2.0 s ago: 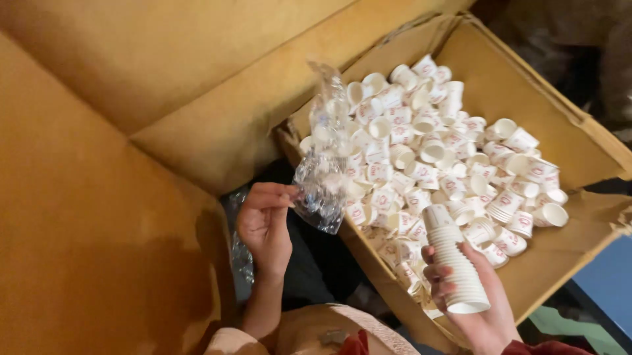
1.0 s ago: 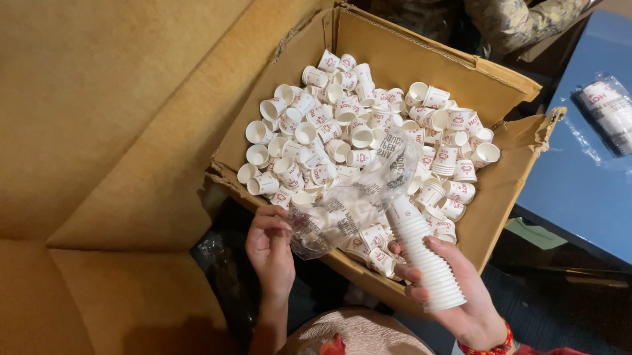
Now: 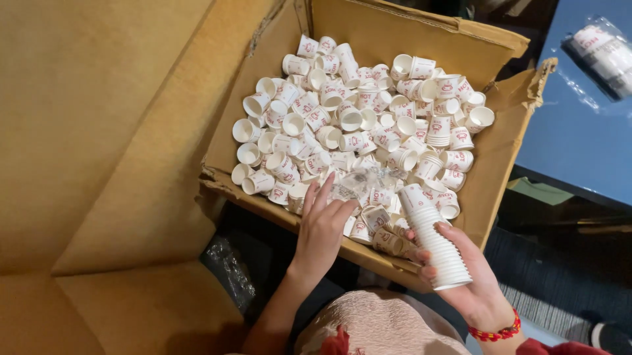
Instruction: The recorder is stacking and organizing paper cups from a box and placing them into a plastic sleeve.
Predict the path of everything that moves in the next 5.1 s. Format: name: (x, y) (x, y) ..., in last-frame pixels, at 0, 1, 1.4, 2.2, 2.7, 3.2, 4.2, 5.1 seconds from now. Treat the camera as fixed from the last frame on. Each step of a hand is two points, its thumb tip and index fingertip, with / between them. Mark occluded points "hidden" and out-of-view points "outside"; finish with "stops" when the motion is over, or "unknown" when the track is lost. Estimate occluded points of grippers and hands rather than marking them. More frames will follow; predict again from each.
stack of white paper cups: (434, 238) (437, 269) (437, 273) (425, 230) (408, 210) (408, 214) (399, 205) (397, 198)
clear printed plastic sleeve: (365, 185) (429, 180) (407, 178) (376, 147) (379, 146) (381, 141) (386, 141) (383, 188)
left hand: (341, 211)/(354, 201) (393, 211)/(396, 192) (391, 207)/(393, 204) (407, 225)/(406, 220) (388, 220)/(384, 216) (391, 225)/(385, 217) (371, 204)/(381, 200) (422, 243)/(421, 240)
right hand: (444, 227)/(416, 218) (442, 261)/(425, 229) (446, 267)/(424, 227) (411, 247)/(426, 203) (398, 224)/(441, 185) (406, 235)/(428, 193) (414, 229)/(421, 186) (423, 210)/(432, 194)

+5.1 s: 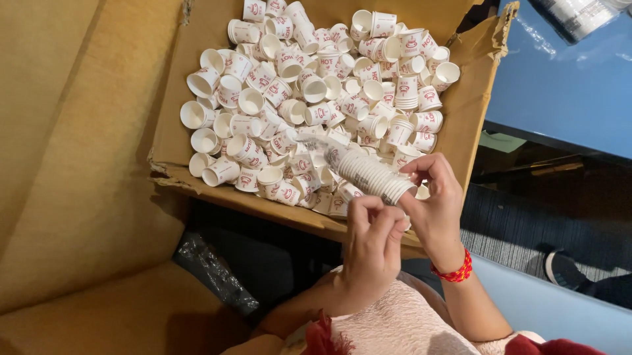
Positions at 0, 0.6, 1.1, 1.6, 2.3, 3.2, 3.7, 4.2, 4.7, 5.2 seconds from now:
stack of white paper cups: (370, 175) (354, 184) (372, 200) (347, 190) (355, 217) (593, 92) outside hidden hidden hidden
clear printed plastic sleeve: (355, 166) (356, 186) (382, 205) (350, 190) (355, 217) (596, 93) outside hidden hidden hidden
left hand: (400, 218)/(398, 215) (433, 256)/(429, 248) (378, 216)/(378, 160) (382, 206)/(381, 178) (288, 203)/(303, 177) (346, 184)/(336, 164) (346, 185)/(334, 167) (344, 183)/(332, 165) (340, 180)/(328, 164) (339, 178)/(329, 166)
right hand: (398, 183)/(406, 166) (398, 189)/(391, 167) (404, 200)/(416, 200) (358, 238)/(371, 215) (368, 252)/(388, 222) (555, 97)/(609, 88) outside (538, 136)/(566, 127) (395, 221)/(363, 201) (342, 159)/(327, 154)

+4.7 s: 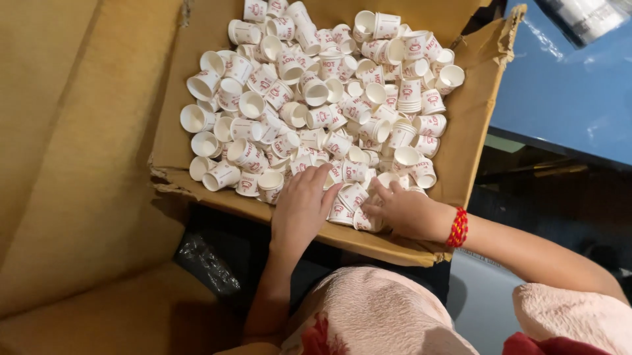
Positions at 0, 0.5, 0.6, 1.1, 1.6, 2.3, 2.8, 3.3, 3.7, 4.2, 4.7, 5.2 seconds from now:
stack of white paper cups: hidden hidden hidden hidden (300, 62) (281, 43) (355, 78) (342, 94) (326, 80) (293, 68) (307, 85) (336, 83)
right hand: (395, 227)/(363, 204) (343, 161)/(328, 155) (316, 135)/(312, 131) (297, 129)/(294, 121) (303, 54)/(306, 46) (283, 30)/(256, 29) (377, 67)/(346, 64) (371, 97)/(339, 85) (353, 81)/(328, 68) (308, 56)/(274, 50) (308, 68)/(277, 84) (352, 74)/(320, 85)

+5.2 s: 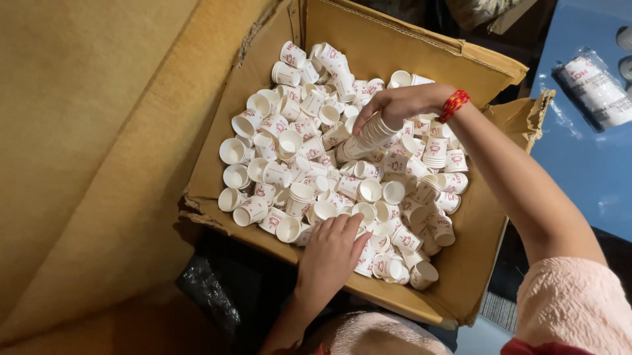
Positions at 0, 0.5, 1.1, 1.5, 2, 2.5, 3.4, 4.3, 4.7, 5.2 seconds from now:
stack of white paper cups: (369, 136) (349, 151) (356, 159) (410, 175) (403, 213) (378, 196) (371, 194) (368, 192) (369, 194) (359, 204)
left hand: (368, 235)/(358, 219) (371, 237)/(361, 220) (370, 237)/(361, 221) (369, 222)/(342, 179) (400, 242)/(403, 184) (384, 217)/(355, 167) (374, 216)/(351, 175) (371, 215)/(349, 175) (371, 215)/(348, 178) (365, 224)/(344, 184)
right hand: (386, 130)/(353, 136) (363, 153)/(334, 160) (359, 157)/(340, 160) (435, 152)/(403, 157) (430, 198)/(409, 173) (423, 178)/(388, 158) (409, 166)/(396, 158) (399, 168)/(395, 162) (398, 174)/(398, 165) (390, 184)/(389, 171)

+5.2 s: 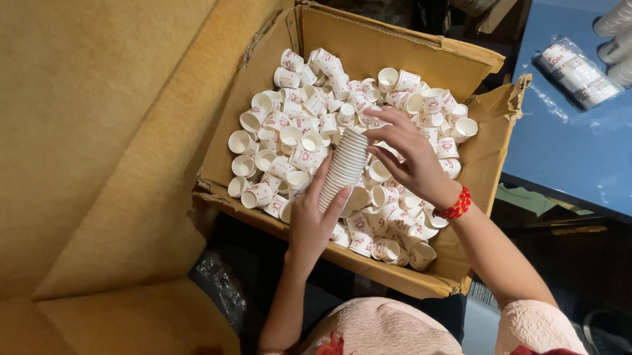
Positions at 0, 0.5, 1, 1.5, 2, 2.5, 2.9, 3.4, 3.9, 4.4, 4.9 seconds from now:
stack of white paper cups: (343, 172) (339, 179) (347, 180) (351, 180) (352, 181) stops
left hand: (348, 188)/(329, 155) (341, 194)/(328, 162) (345, 195)/(335, 163) (349, 197)/(338, 165) (350, 201)/(340, 167) (350, 202)/(339, 170) (351, 202)/(341, 169) (354, 207)/(342, 170) (352, 208)/(342, 173) (355, 212)/(343, 171) (354, 213)/(342, 173)
right hand: (368, 149)/(365, 136) (368, 160)/(361, 150) (382, 158)/(369, 143) (388, 161)/(381, 144) (387, 168)/(384, 150) (384, 174)/(385, 160) (385, 174)/(386, 162) (380, 178)/(380, 165) (377, 180)/(374, 172) (373, 183)/(369, 171) (370, 184)/(366, 173)

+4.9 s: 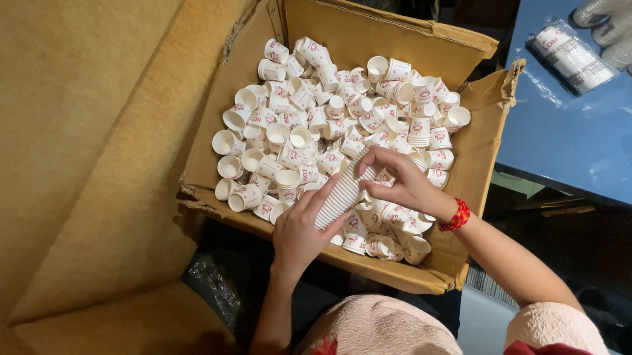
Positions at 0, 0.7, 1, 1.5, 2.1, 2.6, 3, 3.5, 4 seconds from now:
right hand: (363, 187)/(359, 175) (361, 192)/(358, 176) (359, 192)/(358, 176) (356, 193)/(360, 175) (355, 190)/(352, 166) (353, 191)/(351, 167) (351, 194)/(351, 167) stops

